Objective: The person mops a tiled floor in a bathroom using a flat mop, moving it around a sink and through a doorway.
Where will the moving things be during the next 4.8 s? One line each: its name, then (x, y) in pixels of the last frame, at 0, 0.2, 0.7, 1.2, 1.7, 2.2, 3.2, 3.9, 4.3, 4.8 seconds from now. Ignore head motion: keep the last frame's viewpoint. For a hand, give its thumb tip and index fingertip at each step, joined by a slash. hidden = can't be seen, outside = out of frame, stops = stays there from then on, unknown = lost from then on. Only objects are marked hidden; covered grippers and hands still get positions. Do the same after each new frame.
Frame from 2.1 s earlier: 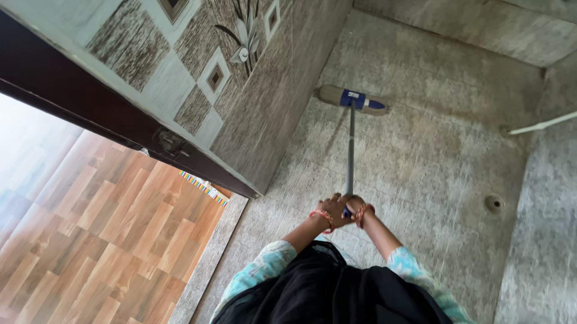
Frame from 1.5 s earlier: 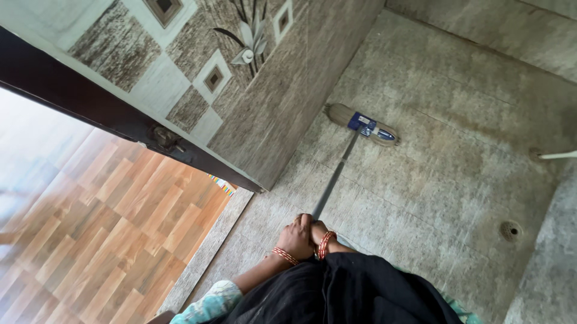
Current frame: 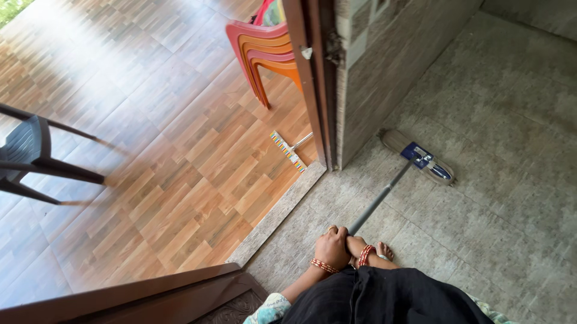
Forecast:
flat mop with blue head and grey handle: (389, 187) (409, 174) (419, 166) (384, 199) (428, 161) (416, 174) (440, 159) (393, 202) (420, 178) (436, 176)
left hand: (348, 249)/(343, 236) (366, 230)/(365, 222) (370, 229)/(367, 219) (327, 266)/(320, 241) (374, 228)/(369, 212) (357, 236)/(351, 227) (375, 218)/(371, 210) (317, 251)/(313, 241) (355, 232)/(350, 223) (379, 230)/(374, 219)
right hand: (343, 236)/(339, 241) (364, 222)/(359, 228) (388, 230)/(380, 209) (319, 263)/(319, 238) (384, 226)/(379, 204) (357, 234)/(355, 219) (379, 226)/(378, 202) (315, 263)/(317, 233) (355, 234)/(355, 211) (379, 233)/(380, 211)

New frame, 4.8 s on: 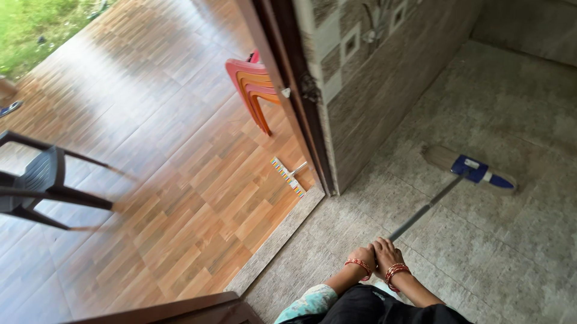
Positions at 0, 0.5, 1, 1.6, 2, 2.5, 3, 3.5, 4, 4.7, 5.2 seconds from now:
flat mop with blue head and grey handle: (428, 206) (391, 238) (429, 212) (405, 231) (383, 249) (443, 238) (426, 275) (401, 264) (451, 262) outside (419, 304)
left hand: (374, 261)/(369, 250) (336, 286)/(329, 275) (369, 269)/(362, 257) (340, 281)/(330, 272) (305, 303)/(298, 293) (381, 301)/(374, 296) outside outside outside outside outside
right hand: (373, 264)/(374, 241) (333, 291)/(331, 263) (368, 270)/(367, 247) (340, 277)/(336, 260) (307, 297)/(304, 280) (379, 299)/(377, 284) outside outside outside outside outside

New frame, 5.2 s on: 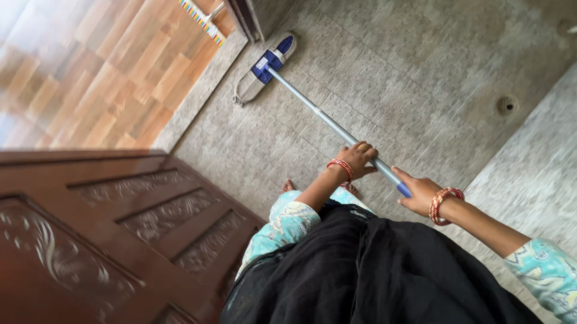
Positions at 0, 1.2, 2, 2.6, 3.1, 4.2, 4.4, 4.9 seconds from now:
flat mop with blue head and grey handle: (317, 111) (286, 143) (278, 150) (300, 158) (287, 154) (292, 132) (320, 132) (297, 142)
left hand: (378, 171)/(376, 155) (361, 190)/(358, 165) (344, 198)/(342, 170) (374, 209)/(376, 183) (374, 188)/(367, 168) (376, 131)/(363, 112) (408, 124)/(400, 103) (371, 136)/(355, 118)
right hand: (401, 201)/(395, 164) (380, 189)/(370, 166) (358, 195)/(351, 173) (394, 210)/(386, 186) (387, 195)/(376, 171) (393, 127)/(372, 112) (437, 116)/(411, 101) (373, 131)/(356, 119)

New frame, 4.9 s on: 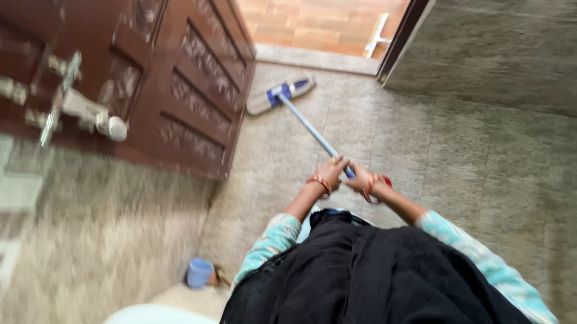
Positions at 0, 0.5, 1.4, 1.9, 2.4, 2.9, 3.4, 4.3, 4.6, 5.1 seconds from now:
flat mop with blue head and grey handle: (306, 123) (349, 152) (320, 128) (315, 131) (305, 149) (308, 157) (318, 181) (317, 145) (328, 182) (335, 177)
left hand: (340, 182)/(348, 161) (407, 221)/(413, 190) (396, 207)/(388, 178) (374, 208)/(367, 184) (341, 229)/(326, 216) (338, 237)/(318, 224) (348, 262)/(328, 249) (361, 228)/(338, 216) (367, 272)/(345, 262) (377, 263)/(348, 248)
right hand: (345, 183)/(348, 166) (415, 210)/(411, 188) (383, 190)/(382, 171) (370, 203)/(371, 183) (322, 214)/(327, 222) (337, 226)/(326, 211) (341, 255)/(330, 246) (351, 218)/(342, 213) (358, 262)/(344, 253) (366, 255)/(353, 247)

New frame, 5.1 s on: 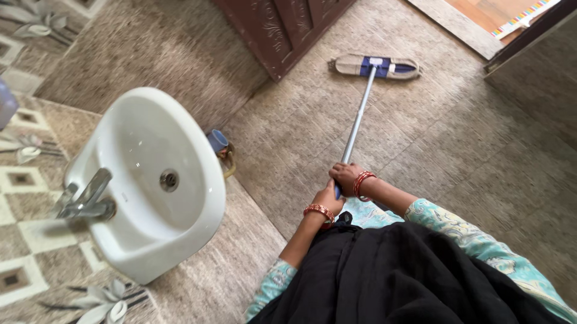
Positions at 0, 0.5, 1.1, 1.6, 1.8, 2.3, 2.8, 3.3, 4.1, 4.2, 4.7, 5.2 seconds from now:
flat mop with blue head and grey handle: (362, 110) (378, 75) (355, 122) (381, 79) (379, 79) (352, 124) (378, 76) (366, 99) (379, 77) (381, 75) (359, 118) (371, 100)
left hand: (345, 200)/(330, 176) (355, 173)/(345, 155) (323, 207)/(316, 187) (365, 172)/(355, 150) (354, 172)/(347, 149) (314, 212)/(307, 191) (345, 168)/(341, 147) (334, 186)/(329, 166) (351, 164)/(347, 146) (354, 162)/(348, 144) (319, 203)/(314, 182) (336, 183)/(331, 166)
right hand: (341, 190)/(335, 178) (348, 162)/(345, 150) (325, 198)/(320, 183) (363, 160)/(359, 143) (359, 160)/(353, 144) (317, 198)/(313, 186) (354, 165)/(349, 149) (336, 182)/(331, 164) (356, 163)/(354, 142) (357, 160)/(355, 140) (322, 193)/(320, 180) (338, 176)/(334, 161)

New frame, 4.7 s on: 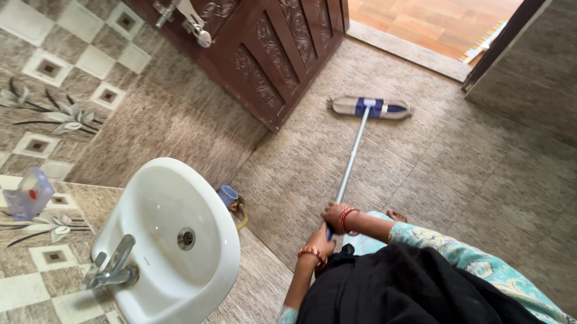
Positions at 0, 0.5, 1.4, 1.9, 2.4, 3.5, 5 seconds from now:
flat mop with blue head and grey handle: (353, 154) (361, 136) (347, 173) (365, 138) (366, 142) (377, 127) (372, 140)
left hand: (332, 241)/(324, 221) (345, 218)/(337, 203) (316, 259)/(308, 235) (336, 227)/(328, 204) (341, 228)/(332, 207) (348, 213)/(340, 191) (343, 219)/(334, 205)
right hand: (334, 231)/(329, 218) (346, 211)/(339, 197) (316, 244)/(311, 231) (340, 212)/(333, 201) (344, 215)/(336, 204) (351, 200)/(343, 187) (342, 208)/(334, 195)

